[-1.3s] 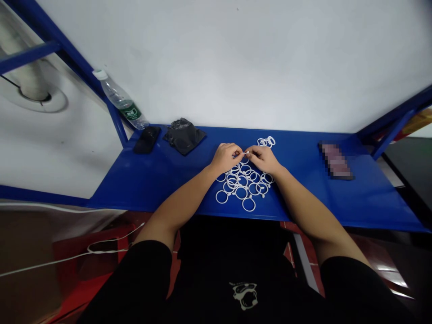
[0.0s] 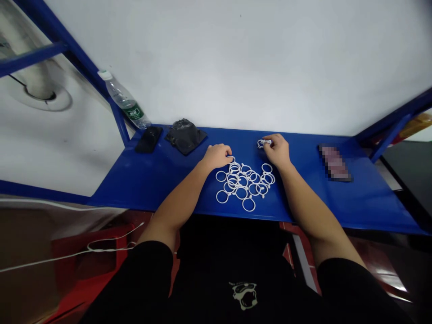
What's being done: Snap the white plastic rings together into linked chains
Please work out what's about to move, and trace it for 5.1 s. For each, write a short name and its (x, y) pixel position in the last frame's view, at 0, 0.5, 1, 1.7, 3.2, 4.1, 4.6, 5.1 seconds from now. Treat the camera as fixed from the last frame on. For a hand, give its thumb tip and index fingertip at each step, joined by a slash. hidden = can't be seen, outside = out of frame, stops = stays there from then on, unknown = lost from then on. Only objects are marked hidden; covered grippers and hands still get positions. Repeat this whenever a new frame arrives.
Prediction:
white plastic ring: (230, 159) (241, 152) (245, 154) (259, 140) hidden hidden hidden hidden
white plastic ring: hidden hidden hidden hidden (243, 155) (247, 158) (271, 136) (266, 142)
left hand: (231, 157)/(229, 156) (237, 150)/(240, 148) (243, 154)/(241, 158) (240, 156)/(240, 153) (241, 153)/(242, 152) (244, 157)/(247, 155) (236, 158)/(241, 156) (238, 152)/(240, 154)
right hand: (265, 144)/(260, 140) (244, 153)/(243, 156) (248, 153)/(244, 155) (263, 142)/(258, 139) (248, 153)/(247, 153) (252, 154)/(249, 156) (273, 139)/(269, 135) (261, 143)/(259, 141)

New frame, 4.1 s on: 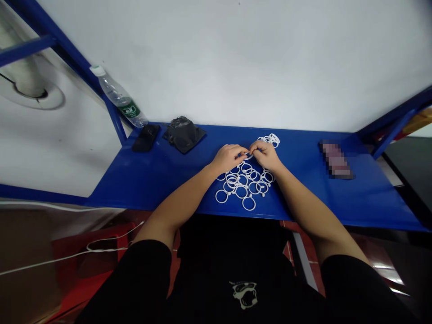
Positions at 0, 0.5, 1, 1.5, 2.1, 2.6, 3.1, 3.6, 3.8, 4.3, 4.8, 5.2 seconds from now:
white plastic ring: (248, 156) (272, 133) (267, 140) hidden hidden hidden hidden hidden hidden hidden hidden hidden
white plastic ring: hidden hidden (241, 155) (241, 152) (245, 153) (249, 152) (265, 139) (264, 140) hidden hidden hidden hidden
white plastic ring: hidden hidden hidden hidden hidden hidden (247, 169) (247, 169) (244, 167) (241, 155) (245, 158) (246, 157)
left hand: (244, 156)/(247, 153) (236, 157)/(241, 154) (239, 150)/(240, 152) (238, 146)/(242, 145) (243, 151)/(243, 155) (245, 154)/(246, 153) (245, 158)/(246, 156) (246, 166)/(246, 161) (244, 163)/(244, 161) (243, 155)/(243, 151) (242, 157)/(241, 159) (244, 157)/(243, 158)
right hand: (253, 152)/(250, 154) (274, 137)/(270, 133) (262, 141)/(260, 139) (243, 154)/(240, 152) (249, 152)/(245, 152) (255, 150)/(248, 150) (268, 142)/(262, 136) (265, 143)/(257, 138) (255, 148)/(249, 146) (245, 154)/(242, 152) (247, 157)/(244, 157) (249, 155)/(246, 156)

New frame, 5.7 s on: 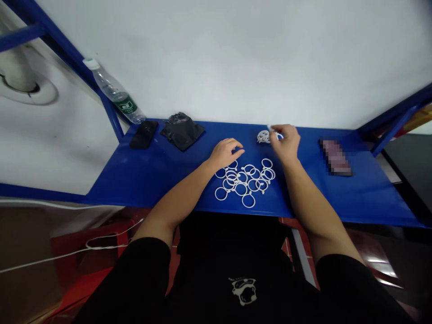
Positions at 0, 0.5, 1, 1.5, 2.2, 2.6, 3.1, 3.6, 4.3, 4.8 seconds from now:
white plastic ring: hidden hidden (242, 157) (243, 152) (243, 149) (242, 151) (256, 134) (275, 135) hidden hidden
white plastic ring: (267, 163) (267, 163) (267, 163) (267, 163) (267, 163) (267, 163) (267, 163) (267, 163) (253, 151) (244, 151)
left hand: (242, 150)/(242, 149) (248, 165)/(247, 159) (240, 154)/(242, 156) (242, 150)/(241, 153) (238, 148)/(244, 147) (234, 147)/(244, 149) (237, 147)/(244, 135) (243, 154)/(246, 152) (243, 153)/(246, 148) (242, 148)/(246, 147)
right hand: (270, 132)/(268, 130) (264, 136)/(262, 134) (246, 150)/(244, 151) (247, 151)/(249, 154) (246, 153)/(249, 155) (245, 156)/(246, 157) (253, 143)/(253, 144) (271, 137)/(272, 137) (255, 150)/(256, 153) (248, 149)/(244, 148)

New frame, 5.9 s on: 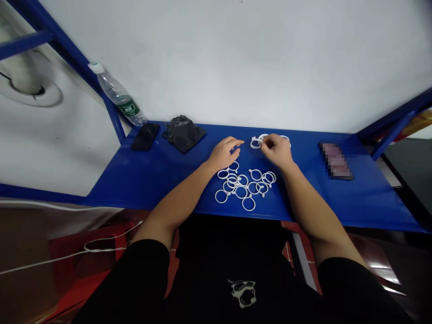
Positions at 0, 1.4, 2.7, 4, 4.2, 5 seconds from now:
white plastic ring: (234, 166) (244, 149) (245, 150) (242, 153) (243, 153) (245, 153)
left hand: (236, 151)/(245, 144) (239, 150)/(241, 147) (229, 160)/(231, 156) (238, 152)/(241, 151) (240, 151)/(240, 155) (242, 154)/(244, 156)
right hand: (261, 145)/(262, 146) (246, 149)/(245, 152) (248, 150)/(247, 153) (247, 154)/(244, 156) (247, 154)/(243, 156) (252, 154)/(246, 156)

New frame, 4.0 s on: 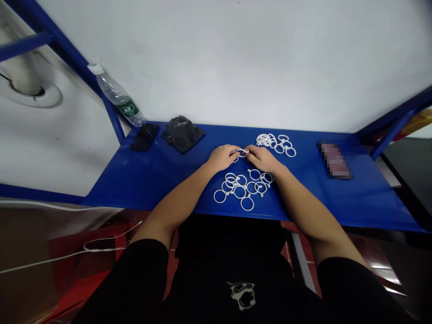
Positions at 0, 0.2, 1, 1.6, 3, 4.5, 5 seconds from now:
white plastic ring: (241, 153) (242, 153) (245, 153) (274, 136) (271, 140) hidden hidden
white plastic ring: (219, 196) (219, 196) (219, 196) (219, 196) (219, 196) (219, 196) (211, 208)
pile of white plastic rings: (245, 185) (245, 185) (245, 185) (245, 185) (249, 184) (227, 154) (227, 157)
left hand: (237, 152)/(240, 151) (239, 151)/(240, 156) (241, 154)/(243, 156) (235, 150)/(242, 151) (262, 216)/(278, 190) (241, 158)/(241, 151) (242, 158)/(242, 151)
right hand: (247, 154)/(243, 156) (246, 155)/(242, 156) (251, 154)/(246, 156) (274, 137)/(274, 129) (266, 140)/(270, 140) (232, 182)/(231, 185) (213, 208)/(214, 206)

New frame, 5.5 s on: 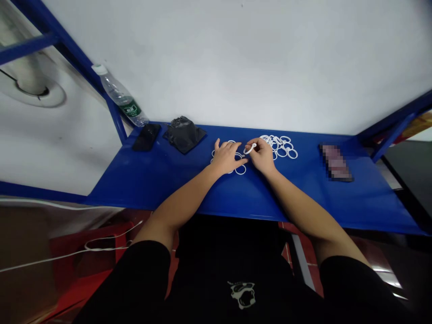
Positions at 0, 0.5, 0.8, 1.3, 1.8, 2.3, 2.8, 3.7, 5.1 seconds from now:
white plastic ring: (250, 148) (244, 146) (246, 148) (248, 148) (271, 135) hidden hidden hidden hidden
white plastic ring: hidden hidden hidden hidden hidden hidden (243, 150) (264, 142) hidden
left hand: (244, 158)/(243, 145) (241, 145)/(244, 145) (242, 146)/(243, 152) (244, 150)/(245, 155) (244, 159)/(245, 155) (241, 153)/(244, 155) (245, 150)/(247, 149) (243, 156)/(242, 152) (244, 150)/(247, 147)
right hand: (246, 146)/(245, 145) (245, 147)/(243, 152) (248, 148)/(247, 153) (252, 149)/(247, 153) (273, 137)/(272, 133) (255, 148)/(252, 145) (246, 151)/(247, 153) (267, 144)/(260, 140) (246, 153)/(243, 142)

